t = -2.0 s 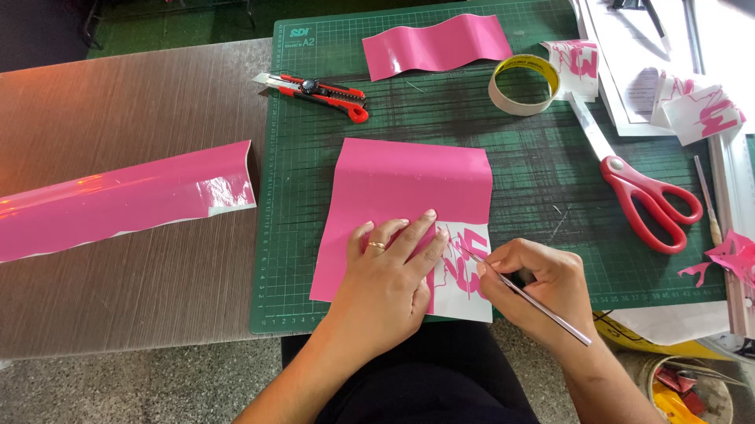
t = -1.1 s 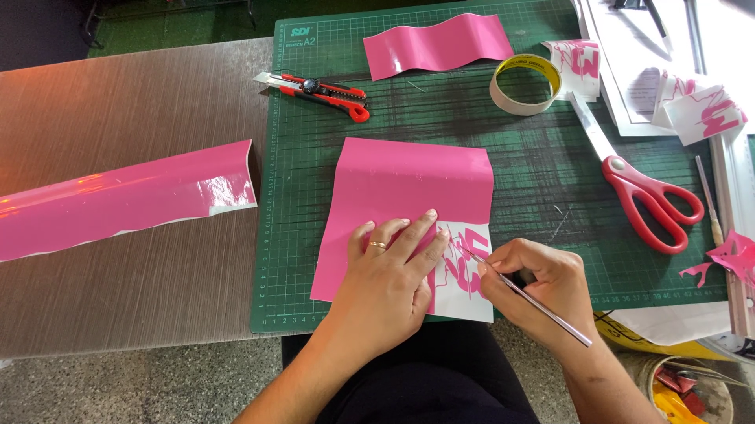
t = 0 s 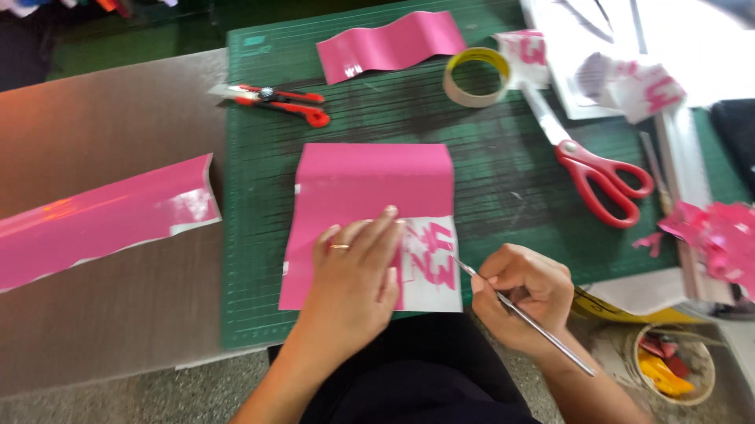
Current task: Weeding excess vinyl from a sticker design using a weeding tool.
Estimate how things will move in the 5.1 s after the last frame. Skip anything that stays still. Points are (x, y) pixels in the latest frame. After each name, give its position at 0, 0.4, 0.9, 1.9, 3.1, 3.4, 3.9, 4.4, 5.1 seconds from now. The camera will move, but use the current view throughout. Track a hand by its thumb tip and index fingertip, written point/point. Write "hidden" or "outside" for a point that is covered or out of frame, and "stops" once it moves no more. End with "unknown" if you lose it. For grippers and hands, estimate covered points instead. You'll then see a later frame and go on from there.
metal weeding hook tool: (526, 319) (694, 403) outside outside outside outside outside outside outside
clump of pink vinyl scraps: (715, 238) (715, 238) (715, 238) (697, 249) (726, 240) (718, 243) (713, 244) (725, 248) (754, 252)
left hand: (390, 277)/(401, 224) (380, 265)/(403, 262) (625, 316)/(625, 312) (701, 231)/(729, 228) (750, 167)/outside (727, 214)/(733, 228) (663, 226)/(698, 240) (676, 235)/(702, 256) (684, 230)/(693, 229)
right hand: (474, 273)/(504, 294) outside/(654, 381) outside outside (719, 295)/outside (708, 308)/(735, 333) (711, 310)/(742, 333) outside outside

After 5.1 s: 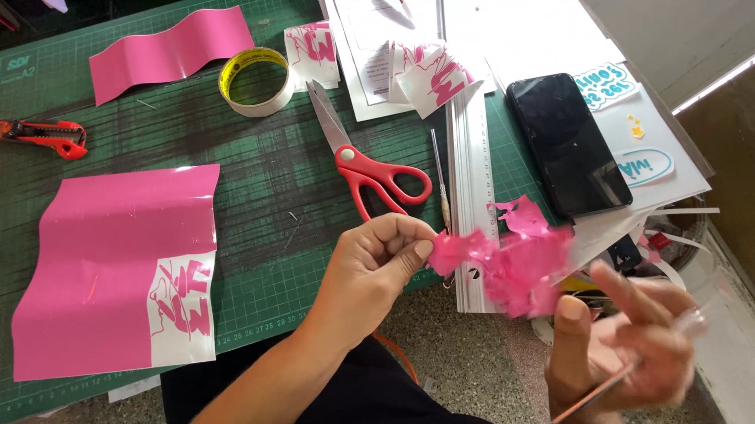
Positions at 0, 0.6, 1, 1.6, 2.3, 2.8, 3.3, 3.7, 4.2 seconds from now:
metal weeding hook tool: (629, 369) (528, 312) (563, 309) (591, 296) (610, 307) (550, 347) (529, 332) (530, 333) (537, 332)
clump of pink vinyl scraps: (510, 259) (500, 244) (497, 249) (497, 253) (496, 256) (498, 242) stops
small pink vinyl piece: hidden hidden hidden hidden hidden (431, 274) (430, 285) (430, 284) (436, 289)
left hand: (433, 246)/(440, 243) (435, 254)/(438, 256) (433, 257)/(438, 258) (425, 255)/(428, 256) (410, 264)/(411, 265) (410, 273)/(411, 272) (409, 278)/(411, 280) (420, 281)/(426, 276) (417, 287)/(427, 285)
right hand: (575, 295)/(612, 333) (471, 264)/(502, 320) (499, 253)/(550, 312) (528, 242)/(580, 293) (531, 246)/(572, 271) (465, 285)/(508, 347) (454, 276)/(502, 344) (450, 277)/(505, 343) (456, 281)/(510, 350)

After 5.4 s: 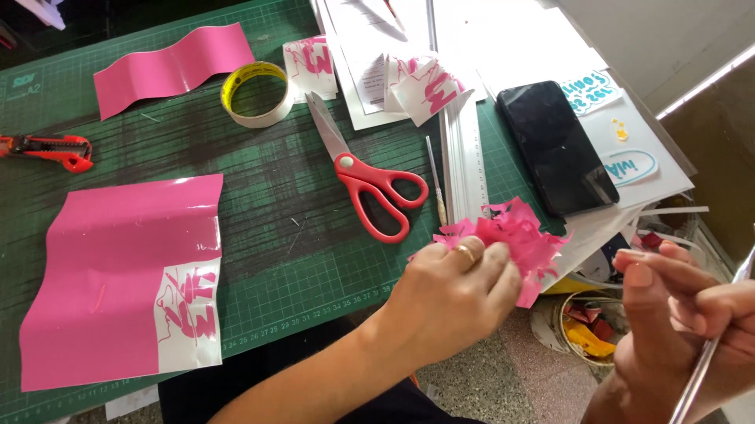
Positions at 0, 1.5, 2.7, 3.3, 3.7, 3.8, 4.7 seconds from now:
metal weeding hook tool: (716, 336) outside outside outside outside outside outside
clump of pink vinyl scraps: (507, 243) (456, 244) stops
left hand: (505, 263)/(501, 270) outside outside outside outside outside outside
right hand: (642, 260)/(685, 319) outside outside outside outside outside outside

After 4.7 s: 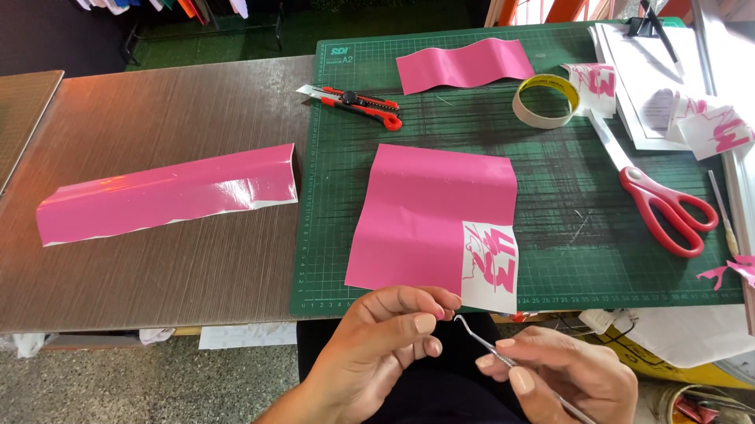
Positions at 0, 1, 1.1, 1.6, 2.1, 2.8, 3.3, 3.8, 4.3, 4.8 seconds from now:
metal weeding hook tool: (524, 376) (511, 383) (512, 384) (560, 366) (566, 333) (573, 317) stops
left hand: (432, 323)/(436, 316) (450, 333)/(442, 325) (451, 334)/(441, 326) (439, 289)/(435, 259) (480, 283)/(484, 238) (488, 270)/(487, 233) (488, 269)/(487, 231) (487, 270)/(486, 231) (489, 270)/(488, 230) (489, 271)/(485, 242)
right hand: (511, 365)/(495, 342) (492, 379)/(487, 358) (491, 383)/(486, 359) (536, 353)/(544, 353) (526, 277)/(549, 303) (523, 273)/(548, 295) (522, 274)/(548, 297) (521, 273)/(547, 297) stops

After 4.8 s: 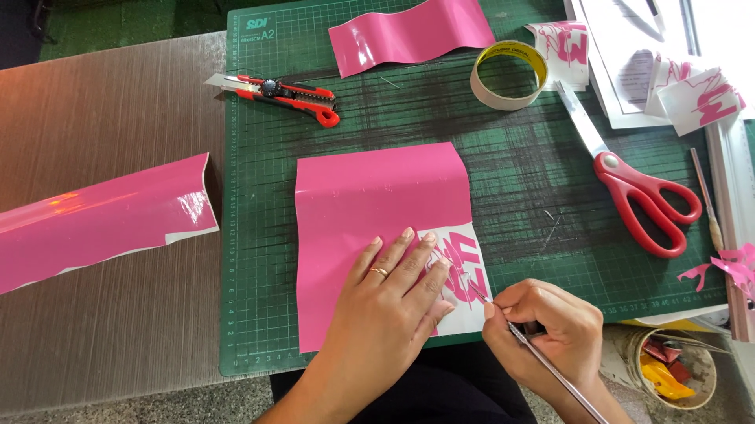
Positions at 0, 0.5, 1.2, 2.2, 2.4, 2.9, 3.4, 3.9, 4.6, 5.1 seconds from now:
metal weeding hook tool: (543, 358) (542, 359) (540, 378) (537, 344) (526, 343) (517, 337) (529, 334) (530, 346) (529, 341) (534, 350)
left hand: (450, 302)/(443, 266) (450, 301)/(456, 276) (447, 301)/(456, 274) (445, 312)/(422, 226) (445, 316)/(431, 268) (443, 315)/(427, 283) stops
right hand: (486, 303)/(510, 331) (486, 304)/(509, 330) (493, 323)/(520, 360) (464, 301)/(488, 311) (465, 299)/(492, 316) (455, 292)/(480, 308) (464, 292)/(482, 308) (465, 298)/(494, 315) (468, 300)/(492, 314) (467, 302)/(498, 317)

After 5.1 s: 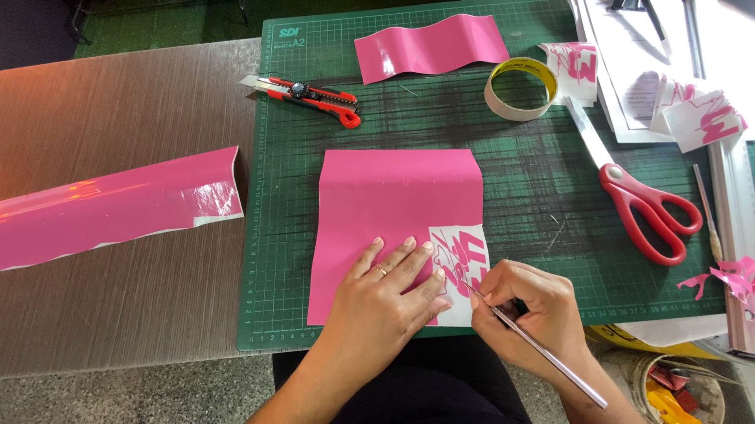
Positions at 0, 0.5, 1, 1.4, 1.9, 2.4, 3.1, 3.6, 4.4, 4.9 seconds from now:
metal weeding hook tool: (533, 343) (524, 343) (527, 349) (531, 351) (524, 359) (523, 361) (530, 320) (527, 313) (519, 321) (535, 314)
left hand: (447, 303)/(439, 279) (448, 301)/(437, 278) (446, 299)/(437, 278) (445, 299)/(438, 278) (446, 300)/(438, 279) (446, 302)/(438, 279) (429, 303)/(445, 286) (430, 305)/(452, 277) (429, 317)/(458, 291) (422, 329)/(461, 309)
right hand: (471, 297)/(500, 311) (467, 294)/(495, 314) (467, 297)/(497, 314) (470, 298)/(501, 317) (468, 301)/(494, 319) (470, 304)/(498, 322) (474, 281)/(485, 256) (502, 283)/(472, 280) (490, 289)/(449, 278) (518, 277)/(471, 282)

